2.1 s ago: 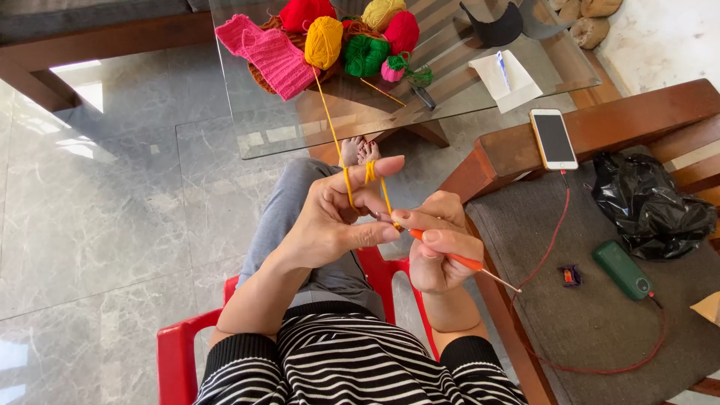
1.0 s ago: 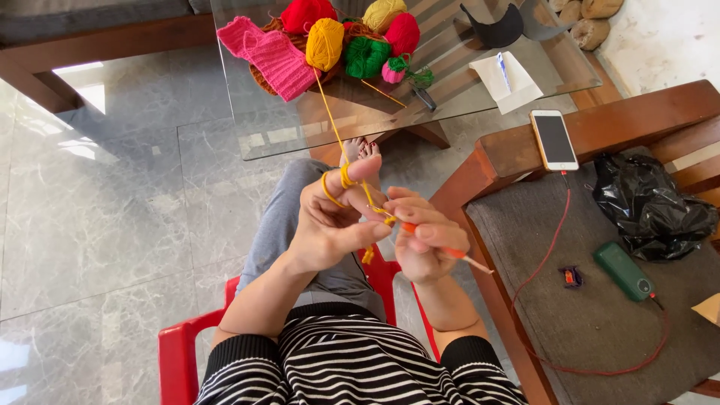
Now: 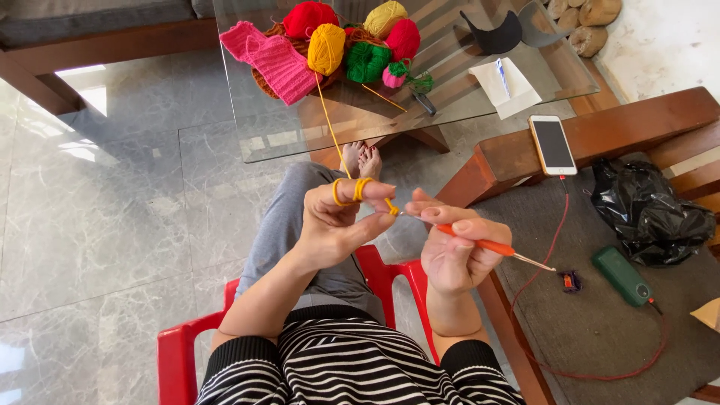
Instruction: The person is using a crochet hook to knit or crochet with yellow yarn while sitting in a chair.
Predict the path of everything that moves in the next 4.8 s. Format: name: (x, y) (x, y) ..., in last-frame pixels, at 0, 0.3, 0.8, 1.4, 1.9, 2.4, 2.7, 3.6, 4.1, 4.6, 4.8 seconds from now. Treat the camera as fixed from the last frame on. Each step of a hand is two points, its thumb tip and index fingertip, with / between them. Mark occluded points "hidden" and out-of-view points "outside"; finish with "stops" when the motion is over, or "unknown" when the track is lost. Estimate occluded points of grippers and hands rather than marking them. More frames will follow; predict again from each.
orange-handled crochet hook: (477, 241) (460, 213) (441, 201) (417, 199) (411, 197) (415, 202) (414, 208) (458, 220) (452, 220) stops
yellow yarn with crocheted chain: (393, 210) (379, 193) (371, 186) (372, 193) (380, 195) (384, 199) (382, 205) (375, 206) (379, 209) stops
left hand: (392, 223)/(387, 193) (382, 202)/(377, 183) (376, 191)/(372, 182) (383, 196)/(380, 202) (377, 188)/(379, 193) (381, 198)/(374, 206) (379, 203)/(383, 207) (377, 195)/(385, 192) (381, 201)/(390, 197) stops
right hand: (466, 243)/(464, 233) (442, 210)/(437, 203) (414, 196)/(407, 196) (388, 190)/(382, 185) (389, 198)/(383, 200) (396, 202)/(389, 210) (396, 202)/(389, 213) (455, 225)/(427, 205) (444, 226)/(422, 206) stops

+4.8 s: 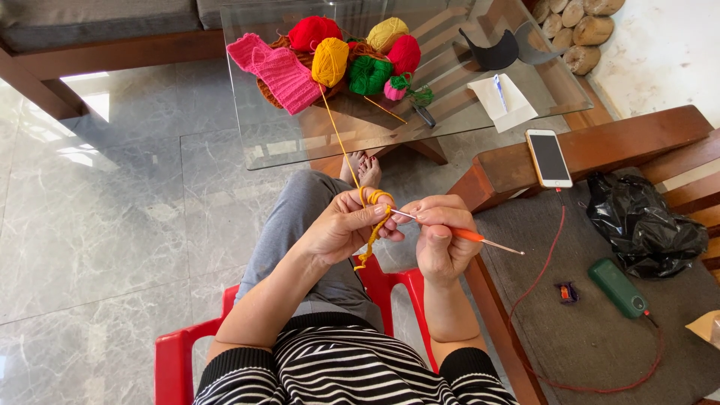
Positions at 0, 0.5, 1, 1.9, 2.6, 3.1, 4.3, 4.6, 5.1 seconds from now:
orange-handled crochet hook: (454, 231) (454, 217) (428, 203) (435, 216) (411, 239) (422, 231) (436, 211) (440, 212) (442, 204)
yellow yarn with crocheted chain: (384, 218) (381, 213) (387, 205) (387, 203) (377, 206) (375, 208) (373, 206) (375, 204) (376, 193)
left hand: (386, 208)/(394, 203) (390, 212)/(393, 198) (396, 221)/(386, 192) (391, 211)/(383, 192) (379, 203)/(378, 207) (370, 204)/(372, 209) (371, 198)/(375, 197) (373, 200)/(375, 197) (381, 199)/(368, 185)
right hand: (444, 234)/(423, 220) (451, 217)/(426, 211) (428, 200)/(414, 195) (428, 214)/(414, 203) (385, 232)/(388, 217) (401, 228)/(396, 210) (438, 211)/(419, 203) (442, 214)/(423, 204) (419, 190)/(407, 187)

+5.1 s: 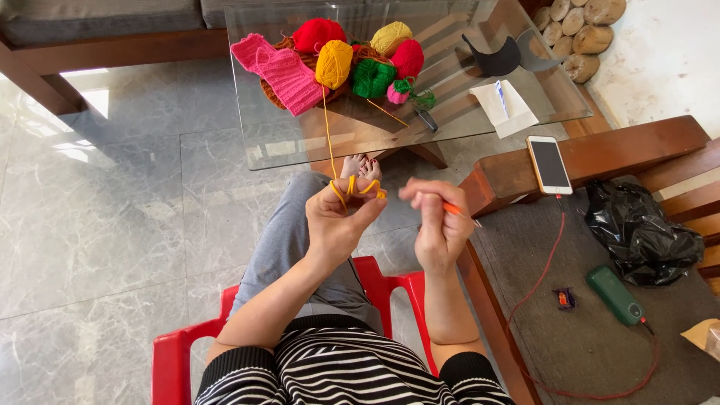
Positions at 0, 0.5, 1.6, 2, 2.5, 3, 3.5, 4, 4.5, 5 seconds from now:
orange-handled crochet hook: (448, 207) (411, 207) (407, 207) (399, 211) (485, 209) (450, 211) (448, 211) (446, 210) (451, 213) (450, 216)
yellow yarn with crocheted chain: (380, 195) (379, 193) (383, 204) (376, 204) (382, 209) stops
left hand: (385, 201)/(373, 187) (373, 190)/(372, 201) (385, 212)/(384, 187) (378, 205)/(381, 197) (380, 202)/(371, 193) (377, 205)/(379, 193) (377, 208)/(380, 197) (378, 209)/(381, 200) (377, 206)/(383, 196) (380, 204)/(386, 193)
right hand: (425, 192)/(413, 190) (381, 197)/(381, 185) (395, 208)/(390, 207) (394, 208)/(389, 204) (503, 211)/(462, 199) (459, 215)/(430, 205) (454, 213)/(428, 205) (458, 212)/(427, 205) (455, 215)/(430, 208) (453, 219)/(428, 207)

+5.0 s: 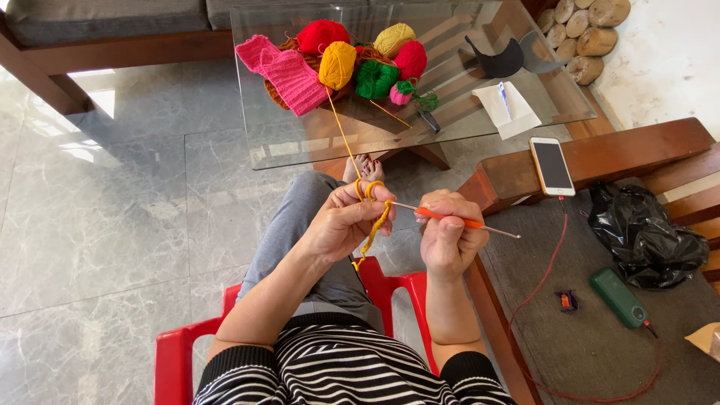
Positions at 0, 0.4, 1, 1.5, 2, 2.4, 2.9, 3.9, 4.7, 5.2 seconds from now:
orange-handled crochet hook: (452, 218) (439, 222) (437, 182) (432, 176) (425, 188) (430, 193) (447, 200) (454, 217) (442, 228) (428, 247)
yellow yarn with crocheted chain: (382, 216) (386, 218) (404, 193) (409, 191) (404, 209) (406, 213) (416, 220) (407, 213) (402, 205) (400, 224)
left hand: (383, 206)/(389, 195) (386, 211)/(387, 195) (389, 195)/(374, 153) (377, 190)/(374, 151) (353, 176)/(347, 133) (379, 221)/(385, 166) (381, 201)/(356, 195) (412, 222)/(386, 144) (410, 219)/(387, 153) (402, 228)/(381, 152)
right hand: (456, 222)/(431, 209) (421, 222)/(416, 211) (440, 182)/(432, 177) (437, 176)/(428, 170) (424, 187)/(416, 185) (429, 193)/(422, 191) (445, 201)/(438, 198) (443, 218)/(440, 210) (425, 220)/(426, 214) (407, 246)/(412, 239)

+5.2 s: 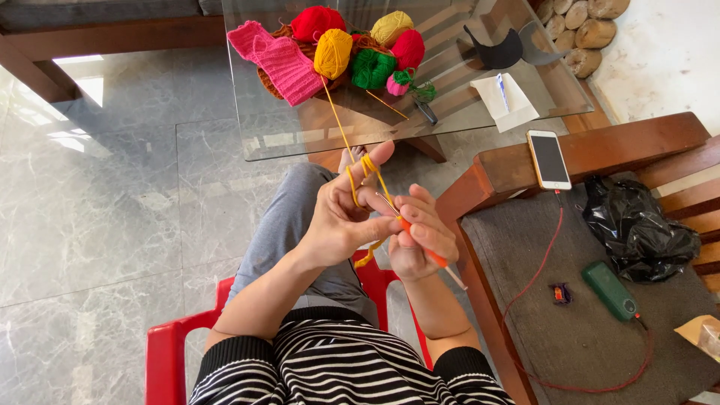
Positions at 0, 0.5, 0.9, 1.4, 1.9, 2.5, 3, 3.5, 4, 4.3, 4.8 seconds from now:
orange-handled crochet hook: (424, 242) (420, 241) (452, 238) (460, 231) (443, 235) (434, 232) (454, 245) (461, 222) (440, 206) (451, 173) (475, 171)
yellow yarn with crocheted chain: (396, 218) (394, 214) (387, 213) (381, 226) (396, 210) (395, 210) (386, 212) (385, 222) (398, 210) (412, 197) (421, 204)
left hand: (398, 223)/(378, 144) (399, 226)/(380, 149) (389, 225)/(380, 156) (379, 230)/(389, 185) (404, 224)/(394, 169) (398, 218)/(391, 166) (386, 221)/(388, 196) (383, 231)/(381, 211) (402, 213)/(389, 182) (406, 218)/(400, 176) (392, 222)/(407, 169)
right hand: (403, 241)/(409, 234) (399, 238)/(408, 231) (435, 238)/(438, 225) (446, 236)/(444, 224) (425, 234)/(427, 221) (413, 232)/(417, 219) (440, 246)/(442, 233) (454, 230)/(446, 220) (423, 201)/(424, 196) (461, 174)/(452, 169) (485, 173)/(472, 166)

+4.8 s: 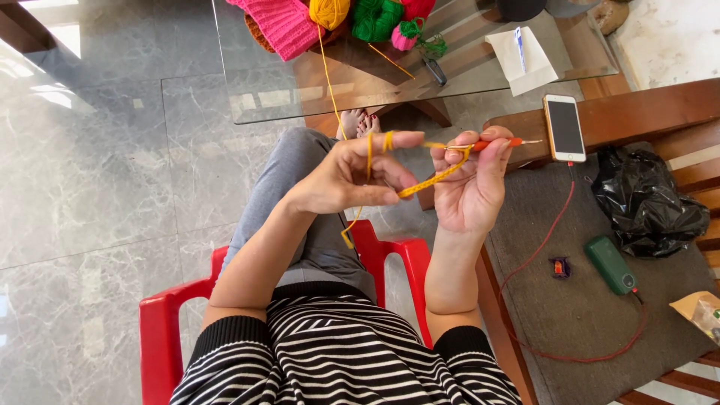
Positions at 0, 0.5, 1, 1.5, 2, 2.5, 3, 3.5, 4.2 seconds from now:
orange-handled crochet hook: (493, 144) (494, 144) (540, 136) (551, 134) (522, 139) (468, 142) (467, 152) (460, 165) (466, 174)
yellow yarn with crocheted chain: (430, 181) (440, 177) (447, 169) (447, 169) (458, 166) (409, 173) (422, 185) (411, 204) (412, 206)
left hand: (398, 202)/(417, 142) (428, 201)/(443, 174) (395, 200)/(409, 187) (388, 201)/(412, 168) (318, 161)/(334, 149) (370, 145)/(370, 94) (378, 169)/(367, 72) (394, 159)/(383, 165) (392, 233)/(394, 92)
right hand: (503, 146)/(489, 138) (506, 145)/(492, 136) (554, 141)/(541, 129) (565, 141)/(553, 128) (531, 140)/(520, 133) (461, 140)/(456, 135) (465, 154)/(456, 151) (458, 169)/(449, 166) (461, 179)/(454, 174)

